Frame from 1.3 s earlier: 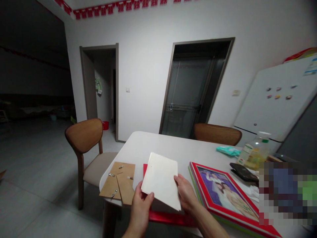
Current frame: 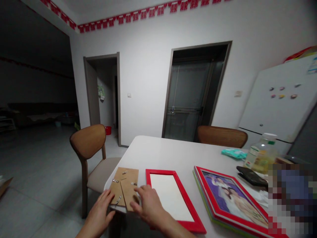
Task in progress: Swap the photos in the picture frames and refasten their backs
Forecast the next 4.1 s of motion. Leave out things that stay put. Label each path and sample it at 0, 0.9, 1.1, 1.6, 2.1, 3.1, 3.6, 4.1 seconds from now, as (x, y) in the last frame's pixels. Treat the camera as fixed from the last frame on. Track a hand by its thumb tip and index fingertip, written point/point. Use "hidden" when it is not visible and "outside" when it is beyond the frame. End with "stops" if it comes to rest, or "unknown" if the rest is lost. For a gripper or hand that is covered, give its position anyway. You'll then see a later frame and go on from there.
red picture frame: (171, 198) (164, 195) (163, 194) (160, 195) (160, 196) (158, 194) (158, 197) (157, 197)
brown frame backing board: (124, 188) (163, 195) (163, 194) (161, 197) (157, 197) (150, 194) (153, 196) (148, 191)
left hand: (110, 208)/(114, 194) (160, 219)/(163, 213) (161, 230)/(162, 213) (152, 227)/(154, 205) stops
right hand: (134, 203)/(135, 193) (183, 212)/(175, 200) (177, 214)/(171, 200) (174, 192)/(169, 193) (172, 192)/(168, 195) (158, 222)/(155, 223) (147, 187)/(146, 189) (146, 188)/(146, 193)

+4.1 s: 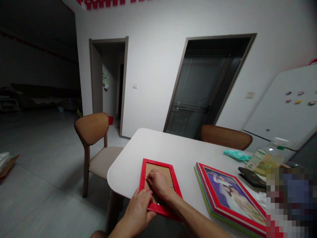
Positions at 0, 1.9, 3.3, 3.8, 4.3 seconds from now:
red picture frame: (159, 186) (190, 174) (167, 153) (169, 152) (171, 154)
brown frame backing board: (161, 180) (180, 165) hidden hidden hidden
green picture frame: (210, 212) (210, 212) (210, 212) (210, 212) (170, 173)
white tissue: (260, 198) (260, 198) (187, 154) (201, 162) (223, 178)
left hand: (153, 212)/(156, 194) (189, 197)/(171, 174) (158, 166)/(149, 154) (158, 158)/(150, 153) (159, 155)/(156, 152)
right hand: (149, 177)/(148, 182) (191, 174)/(184, 178) (187, 159)/(186, 157) (208, 163)/(207, 162) unknown

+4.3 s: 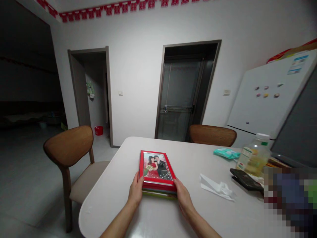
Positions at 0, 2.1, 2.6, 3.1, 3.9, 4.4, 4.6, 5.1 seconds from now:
red picture frame: (157, 170) (181, 224) outside outside (155, 237) outside outside outside
light blue picture frame: (158, 192) (150, 189) (150, 189) (150, 189) hidden hidden hidden hidden
green picture frame: (158, 195) (149, 197) (149, 197) (149, 197) hidden hidden hidden hidden
left hand: (142, 174)/(141, 170) outside/(172, 232) outside outside/(138, 221) outside/(135, 218) stops

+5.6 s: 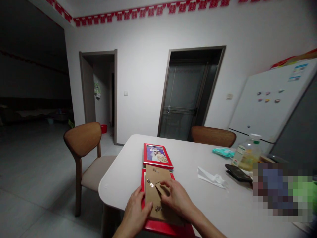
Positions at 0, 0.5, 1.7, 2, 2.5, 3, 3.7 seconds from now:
red picture frame: (164, 205) (162, 201) (175, 202) (172, 202) (167, 201) stops
wedding photo with white backing paper: hidden (161, 198) (140, 195) (141, 197) (141, 188) (156, 192) (156, 203)
brown frame backing board: (161, 192) (124, 188) (118, 188) stops
left hand: (150, 202)/(148, 190) (116, 186)/(116, 187) (129, 198)/(122, 186) (129, 202)/(122, 192) (134, 198)/(133, 189) (145, 215)/(143, 188) (147, 197)/(150, 192)
right hand: (164, 195)/(159, 185) (178, 196)/(177, 185) (188, 195)/(186, 188) (181, 194)/(179, 189) (157, 188)/(156, 176) (166, 182)/(172, 170) (169, 191)/(170, 176)

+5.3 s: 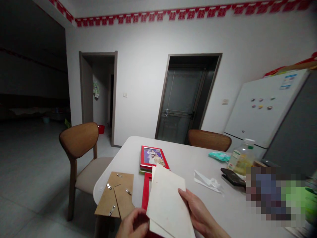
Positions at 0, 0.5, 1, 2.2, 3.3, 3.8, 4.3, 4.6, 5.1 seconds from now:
red picture frame: (147, 192) (147, 192) (147, 192) (147, 192) (161, 203) (161, 202) (161, 205) stops
wedding photo with white backing paper: (168, 203) (165, 204) (164, 199) (160, 204) hidden hidden hidden hidden hidden
brown frame backing board: (116, 195) (116, 195) (116, 195) (116, 195) (161, 201) (160, 199) (160, 203) stops
left hand: (151, 221)/(152, 213) outside/(156, 213) outside/(156, 210) outside/(148, 211) (154, 229)/(155, 218) outside/(155, 218) outside/(154, 221) outside/(155, 223) outside/(154, 220)
right hand: (177, 188)/(171, 185) (170, 193)/(164, 183) (171, 191)/(165, 185) (170, 195)/(171, 189) (173, 221)/(168, 208) (162, 237)/(155, 227) (173, 202)/(169, 203) (175, 199)/(172, 201) (167, 196)/(164, 194)

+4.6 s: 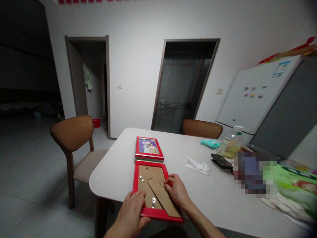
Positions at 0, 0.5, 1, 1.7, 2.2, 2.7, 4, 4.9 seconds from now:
red picture frame: (154, 189) (153, 190) (152, 189) (151, 190) (152, 187) (171, 177) (202, 181) (202, 181)
brown frame backing board: (154, 188) (153, 190) (153, 187) (151, 191) (152, 187) (162, 169) hidden hidden
red frame with purple photo: (149, 147) (149, 147) (149, 147) (149, 147) (149, 147) (149, 147) (148, 153) (152, 195)
left hand: (146, 221)/(148, 205) (147, 226)/(148, 203) (146, 227)/(148, 202) (146, 227)/(146, 198) (150, 208)/(154, 202) (170, 198)/(159, 180) (140, 171)/(140, 171) (171, 227)/(179, 215)
right hand: (167, 183)/(164, 186) (160, 181)/(157, 179) (142, 180)/(140, 186) (148, 167)/(149, 170) (158, 166)/(158, 169) (166, 180)/(160, 185) (144, 164)/(142, 162) (166, 189)/(162, 176)

